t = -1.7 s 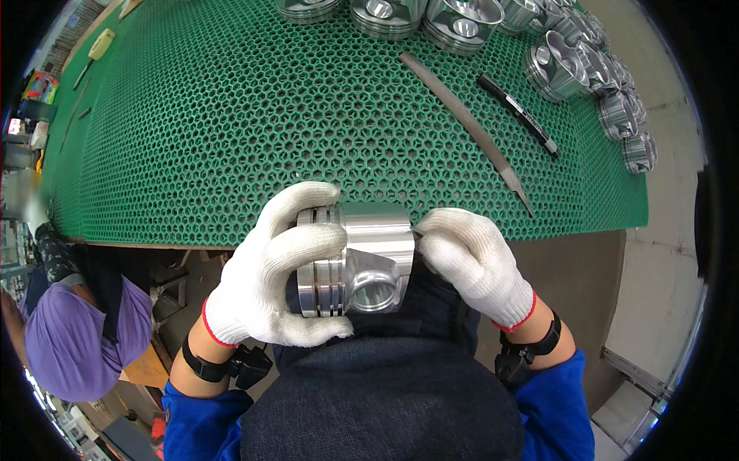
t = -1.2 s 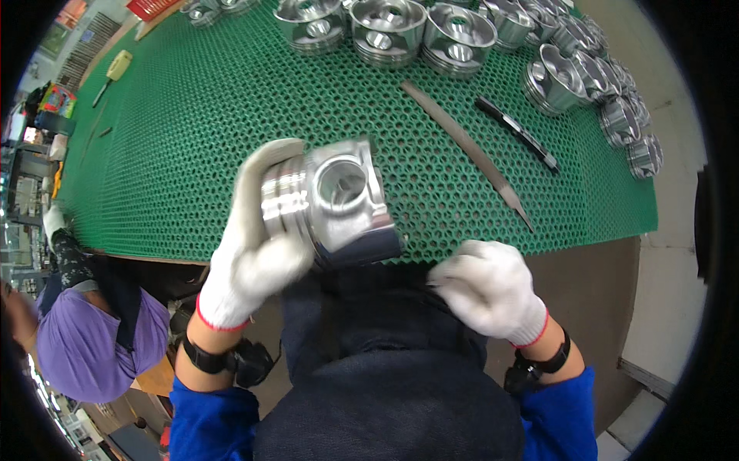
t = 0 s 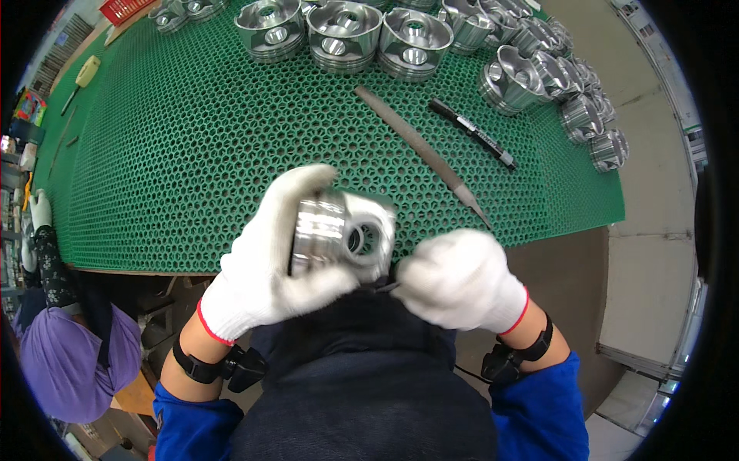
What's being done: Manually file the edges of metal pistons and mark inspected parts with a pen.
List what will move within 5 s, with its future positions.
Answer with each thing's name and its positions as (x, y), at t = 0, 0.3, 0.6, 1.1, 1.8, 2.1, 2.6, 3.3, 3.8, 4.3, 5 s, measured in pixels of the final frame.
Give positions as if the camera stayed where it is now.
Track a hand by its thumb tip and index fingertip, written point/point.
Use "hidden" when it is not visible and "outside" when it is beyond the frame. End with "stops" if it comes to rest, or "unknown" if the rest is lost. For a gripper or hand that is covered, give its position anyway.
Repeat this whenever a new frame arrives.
silver metal piston: (343, 236) (145, 160) (93, 181) (76, 199) (76, 199) hidden hidden hidden hidden hidden hidden
silver metal piston: hidden (628, 142) (628, 142) (623, 147) (203, 225) (119, 259) (109, 288) (322, 270) (320, 261) (284, 203) (342, 252)
silver metal piston: (608, 150) (608, 150) (608, 150) (603, 155) (343, 345) (276, 153) (227, 117) stops
small thin deburring tool: (389, 287) hidden hidden hidden (422, 252) hidden hidden hidden (377, 269) (425, 263) (394, 269)
left hand: (355, 268)/(321, 166) (156, 200)/(137, 159) (78, 211)/(78, 199) (109, 233)/(98, 212) (265, 310)/(189, 156) (202, 288)/(82, 262) (186, 319)/(90, 260) (323, 328)/(297, 221) (324, 333)/(296, 220) (141, 242)/(228, 150) (341, 334)/(323, 208)
right hand: (397, 299)/(418, 287) (513, 223)/(520, 202) (624, 167)/(630, 163) (613, 160)/(615, 156) (372, 284)/(335, 231) (280, 106)/(268, 73) (394, 191)/(381, 153) (420, 275)/(397, 260) (385, 281)/(368, 261) (430, 278)/(412, 259) (401, 286)/(385, 260)

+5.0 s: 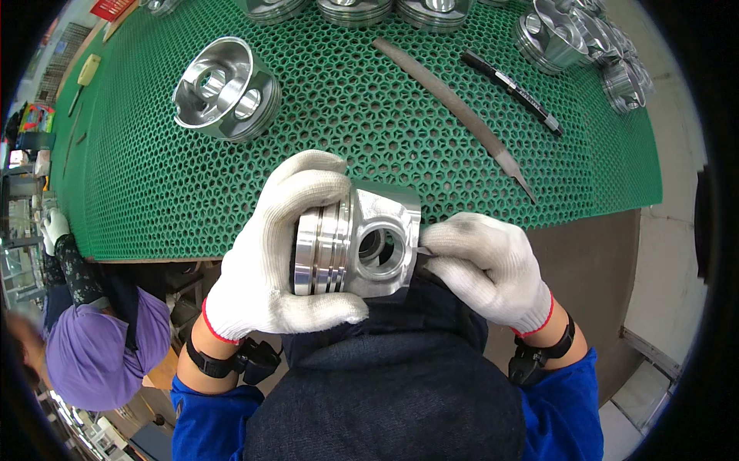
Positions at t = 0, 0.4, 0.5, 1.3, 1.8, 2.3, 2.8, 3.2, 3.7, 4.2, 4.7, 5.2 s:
silver metal piston: (357, 241) (325, 209) (304, 219) (226, 206) (227, 211) (175, 221) (73, 191) (73, 191) hidden hidden hidden hidden
silver metal piston: (227, 91) (227, 91) (227, 91) (227, 91) (227, 91) (227, 91) (227, 91) (327, 132) (266, 209) (233, 206) (253, 172) (228, 200)
flat metal file: (462, 112) (462, 112) (443, 100) (344, 219) (157, 227) (297, 79) (453, 102) (459, 111) stops
black marker pen: (514, 91) (514, 91) (514, 91) (514, 91) (514, 91) (514, 91) (514, 91) (514, 91) (514, 91) (514, 91) (518, 87) (424, 227)
left hand: (362, 326)/(337, 184) (345, 264)/(301, 125) (357, 284)/(290, 122) (281, 263)/(253, 238) (292, 260)/(275, 226) (249, 264)/(214, 235) (220, 160)/(180, 96) (321, 210)/(279, 77) (305, 292)/(183, 176) (141, 214)/(264, 173) (164, 188)/(285, 143) (166, 205)/(259, 161)
right hand: (431, 271)/(413, 240) (448, 264)/(433, 247) (472, 186)/(473, 147) (434, 271)/(394, 222) (275, 227)/(207, 201) (432, 165)/(389, 86) (505, 169)/(507, 117) (500, 165)/(501, 123) (511, 150)/(510, 117) (531, 154)/(525, 123) (551, 114)/(556, 90) (484, 228)/(458, 191)

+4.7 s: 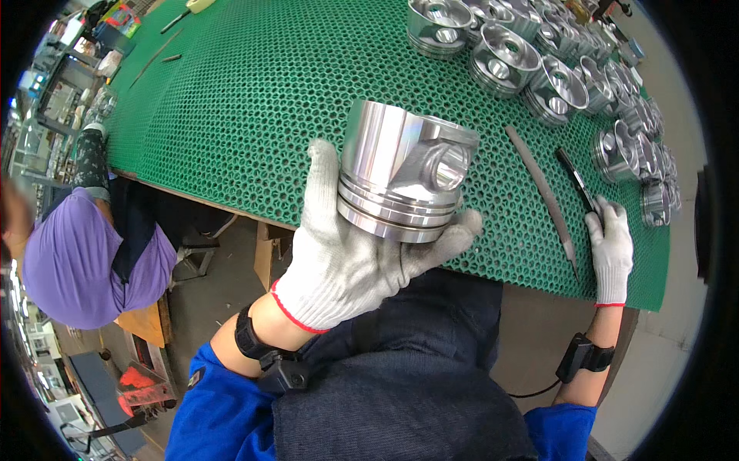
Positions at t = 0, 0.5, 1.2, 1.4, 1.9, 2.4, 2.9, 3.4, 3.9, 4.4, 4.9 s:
silver metal piston: (406, 171) (383, 183) (390, 203) (365, 167) (333, 220) hidden hidden hidden hidden hidden hidden
silver metal piston: (505, 60) (505, 60) (505, 60) (505, 60) (505, 60) (505, 60) (505, 60) (508, 62) (434, 198) (444, 204) (427, 199)
black marker pen: (580, 184) (496, 267) (543, 289) (482, 264) (557, 221) (539, 236) (556, 229) (596, 189) (592, 183) (585, 185) (585, 185)
small thin deburring tool: hidden hidden (592, 366) (543, 374) hidden hidden hidden hidden hidden hidden hidden
left hand: (312, 140)/(436, 161) (295, 157)/(433, 165) (269, 179)/(377, 151) (264, 158)/(397, 144) (244, 175)/(363, 213) outside (477, 175)/(479, 89) (507, 107)/(521, 59) (418, 222)/(449, 161) (429, 272)/(395, 129) (416, 257)/(396, 140)
right hand: (597, 213)/(606, 195) (540, 280)/(530, 248) (554, 327)/(566, 321) (518, 324)/(519, 310) (579, 253)/(568, 231) (554, 260)/(549, 242) (567, 271)/(560, 234) (580, 240)/(597, 209) (583, 239)/(594, 211) (588, 236)/(596, 209) (586, 234)/(594, 207)

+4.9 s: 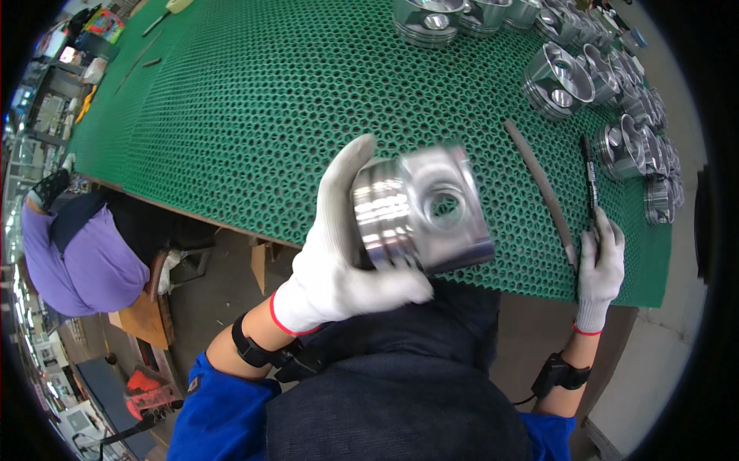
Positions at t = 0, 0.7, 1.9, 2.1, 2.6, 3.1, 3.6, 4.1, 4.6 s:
silver metal piston: (423, 213) (421, 289) (457, 278) (457, 267) (193, 95) (184, 98) (184, 98) hidden hidden
silver metal piston: (620, 148) (620, 148) (620, 148) (620, 148) (620, 148) (571, 180) (327, 228) (366, 225) (401, 223)
small thin deburring tool: hidden hidden (489, 297) (478, 312) hidden hidden hidden hidden (525, 241)
left hand: (410, 279)/(386, 148) (394, 354)/(418, 261) (436, 338)/(465, 226) (445, 323)/(464, 208) (166, 121)/(177, 100) (393, 262)/(384, 165) (355, 309)/(222, 203) (322, 377)/(171, 256) (390, 279)/(282, 183)
right hand: (591, 236)/(601, 208) (496, 303)/(478, 303) (488, 307)/(484, 299) (477, 321)/(491, 312) (634, 187)/(641, 166) (577, 248)/(593, 218) (484, 248)/(465, 196) (484, 267)/(471, 231) (533, 262)/(520, 228)

